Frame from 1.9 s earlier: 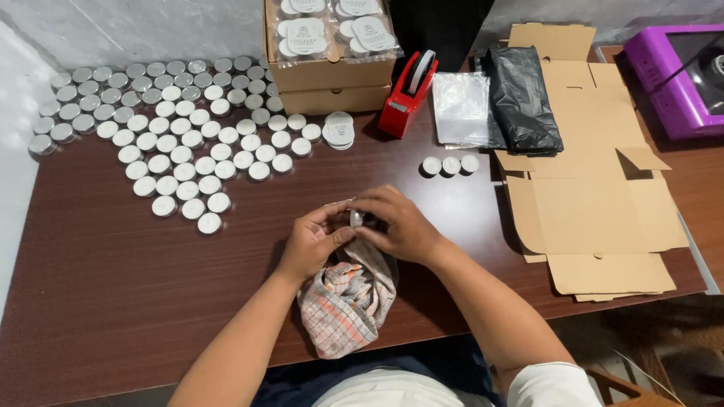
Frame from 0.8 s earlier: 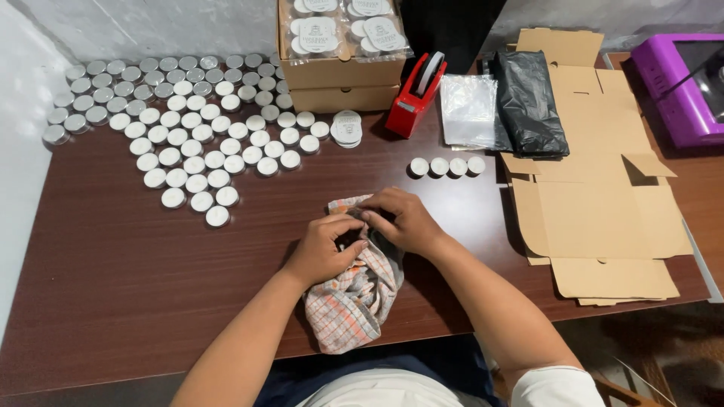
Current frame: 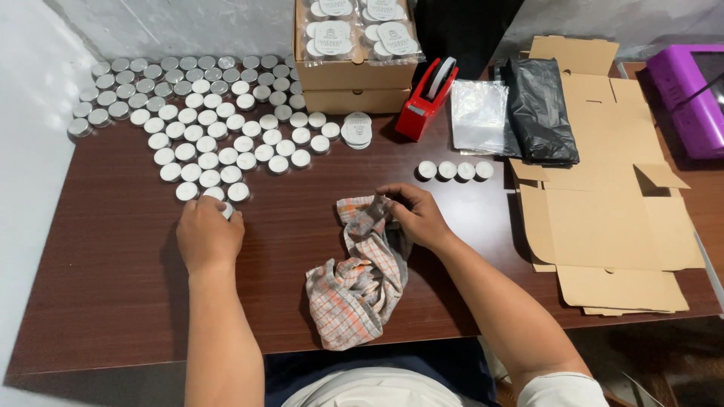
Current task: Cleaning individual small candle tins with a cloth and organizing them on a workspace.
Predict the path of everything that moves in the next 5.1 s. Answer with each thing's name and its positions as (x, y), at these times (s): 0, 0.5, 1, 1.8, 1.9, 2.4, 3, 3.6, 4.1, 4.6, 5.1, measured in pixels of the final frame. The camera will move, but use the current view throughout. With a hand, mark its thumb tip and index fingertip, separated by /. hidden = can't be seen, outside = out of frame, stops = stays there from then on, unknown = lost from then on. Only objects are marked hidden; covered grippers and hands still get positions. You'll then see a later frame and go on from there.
small candle tin: (226, 210) (268, 188) (351, 205) (340, 197) (336, 196) (338, 195) (336, 194) (342, 196) (336, 193) (341, 195) (346, 198)
left hand: (235, 214)/(221, 210) (284, 200)/(267, 176) (353, 212)/(355, 195) (342, 198)/(344, 186) (337, 198)/(341, 187) (341, 197)/(346, 188) (339, 195)/(344, 184) (345, 200)/(345, 185) (339, 196)/(341, 187) (354, 205)/(353, 197) (361, 206)/(359, 202)
right hand: (390, 201)/(378, 189) (391, 197)/(385, 181) (359, 218)/(357, 206) (336, 247)/(346, 183) (336, 259)/(343, 196) (345, 247)/(342, 197) (340, 243)/(339, 192) (339, 239)/(346, 182) (339, 259)/(339, 194) (337, 257)/(342, 186) (343, 243)/(350, 176)

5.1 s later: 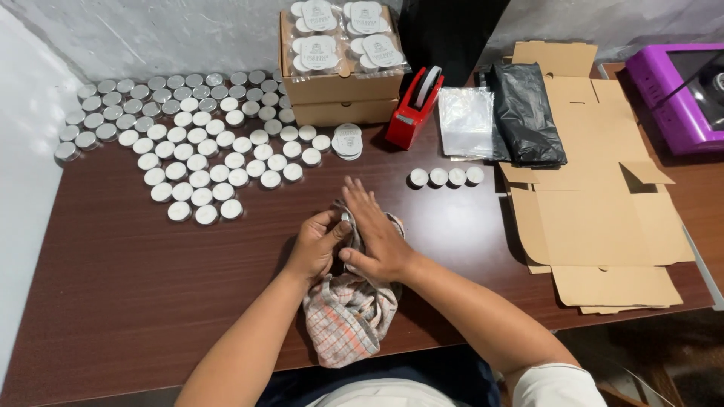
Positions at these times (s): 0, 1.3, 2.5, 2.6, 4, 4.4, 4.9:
left hand: (355, 218)/(354, 214) (340, 210)/(342, 205) (342, 212)/(344, 208) (344, 218)/(346, 211) (339, 217)/(336, 199) stops
right hand: (339, 256)/(343, 189) (337, 278)/(336, 205) (336, 265)/(339, 195) (334, 255)/(338, 193) (360, 224)/(345, 203) (357, 234)/(341, 212) (360, 227)/(340, 205)

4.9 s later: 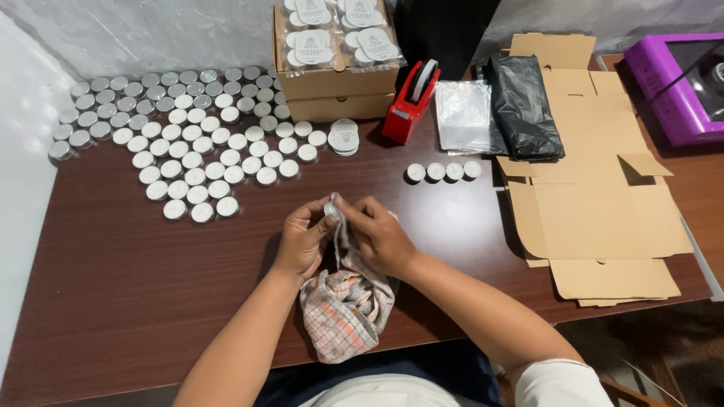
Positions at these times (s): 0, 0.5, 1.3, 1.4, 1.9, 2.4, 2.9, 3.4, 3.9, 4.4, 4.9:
left hand: (338, 216)/(333, 198) (337, 215)/(334, 198) (337, 217)/(335, 202) (333, 214)/(333, 200) (329, 213)/(327, 196) (322, 210)/(322, 193) (323, 210)/(318, 193) (332, 218)/(322, 198) (336, 221)/(328, 198) (339, 217)/(334, 196) (335, 214)/(333, 194)
right hand: (357, 223)/(337, 201) (357, 224)/(339, 201) (359, 225)/(339, 201) (357, 232)/(334, 211) (353, 236)/(332, 215) (350, 237)/(331, 216) (356, 226)/(335, 207) (362, 220)/(341, 200) (358, 225)/(338, 207) (358, 223)/(334, 206) (357, 230)/(332, 210)

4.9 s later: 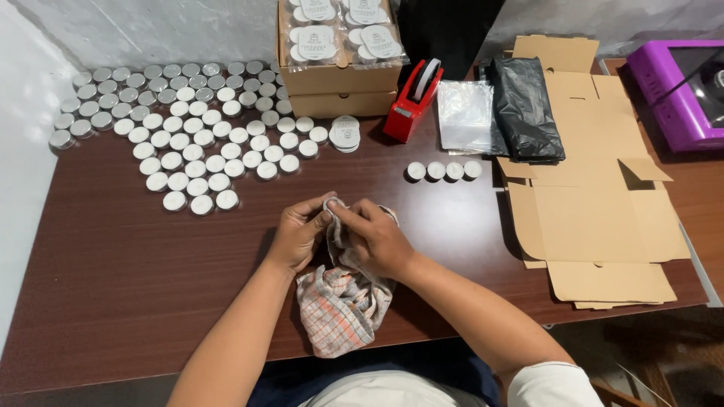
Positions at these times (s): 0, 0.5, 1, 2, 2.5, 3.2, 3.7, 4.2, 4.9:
small candle tin: (328, 206) (337, 211) (336, 209) (320, 196) (339, 211) (472, 190) stops
small candle tin: (227, 199) (227, 199) (227, 199) (227, 199) (227, 199) (227, 199) (227, 199) (227, 200) (239, 213)
left hand: (333, 211)/(332, 191) (346, 226)/(343, 201) (347, 228)/(341, 192) (322, 205)/(320, 187) (341, 217)/(339, 198) (357, 228)/(351, 208) (356, 231)/(351, 216) (235, 206)/(224, 192) (246, 215)/(237, 209)
right hand: (356, 227)/(331, 207) (359, 224)/(338, 216) (359, 224)/(336, 213) (357, 227)/(336, 205) (354, 226)/(351, 201) (478, 192)/(485, 180) (450, 175)/(452, 165) (361, 224)/(355, 215) (377, 222)/(373, 215)

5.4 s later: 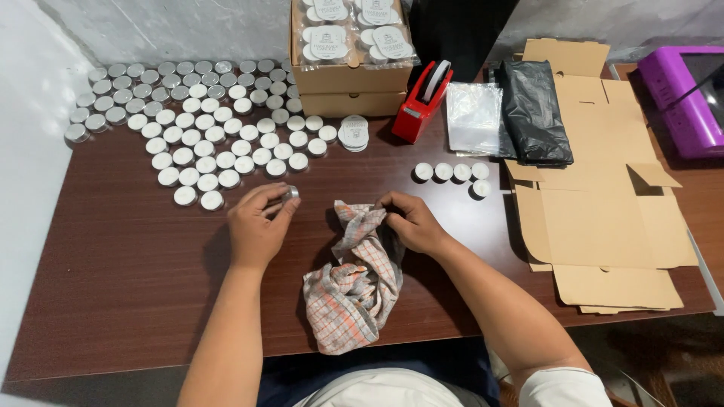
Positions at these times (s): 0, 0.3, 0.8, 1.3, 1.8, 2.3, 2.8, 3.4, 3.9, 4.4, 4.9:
plaid cloth: (354, 282) (354, 282) (352, 285) (357, 281) (353, 290) (352, 292) (349, 288) (345, 295) stops
small candle tin: (290, 194) (318, 204) (329, 205) (331, 210) (342, 211) (344, 212) (338, 208) (332, 204) (336, 206) (325, 198) (332, 202)
left hand: (297, 201)/(289, 190) (324, 210)/(316, 204) (334, 213)/(328, 208) (321, 207)/(332, 194) (341, 215)/(341, 199) (344, 217)/(344, 200) (335, 212)/(336, 195) (333, 209)/(331, 190) (335, 210)/(335, 192) (322, 202)/(323, 187) (332, 207)/(332, 190)
right hand: (387, 214)/(375, 211) (388, 217)/(377, 212) (370, 230)/(359, 223) (381, 211)/(390, 218) (362, 219)/(358, 209) (357, 221)/(355, 217) (363, 229)/(346, 200) (347, 242)/(333, 208) (355, 233)/(341, 195) (352, 239)/(336, 205) (350, 236)/(334, 199)

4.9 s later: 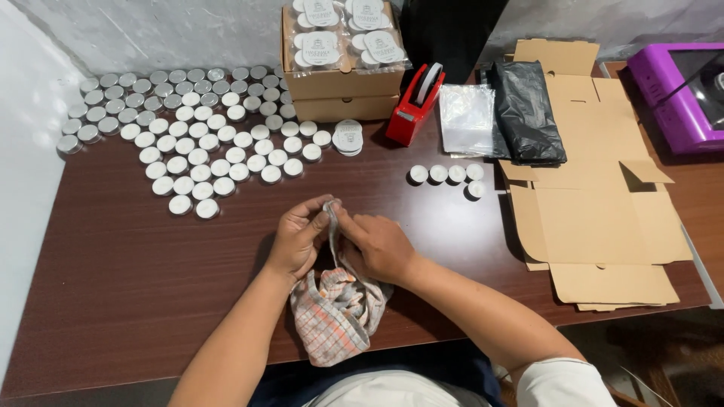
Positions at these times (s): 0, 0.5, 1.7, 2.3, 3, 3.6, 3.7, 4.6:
right hand: (347, 241)/(331, 204) (353, 237)/(340, 195) (351, 238)/(339, 193) (342, 256)/(331, 212) (339, 249)/(339, 208) (330, 263)/(330, 209) (336, 243)/(341, 192) (342, 241)/(336, 209)

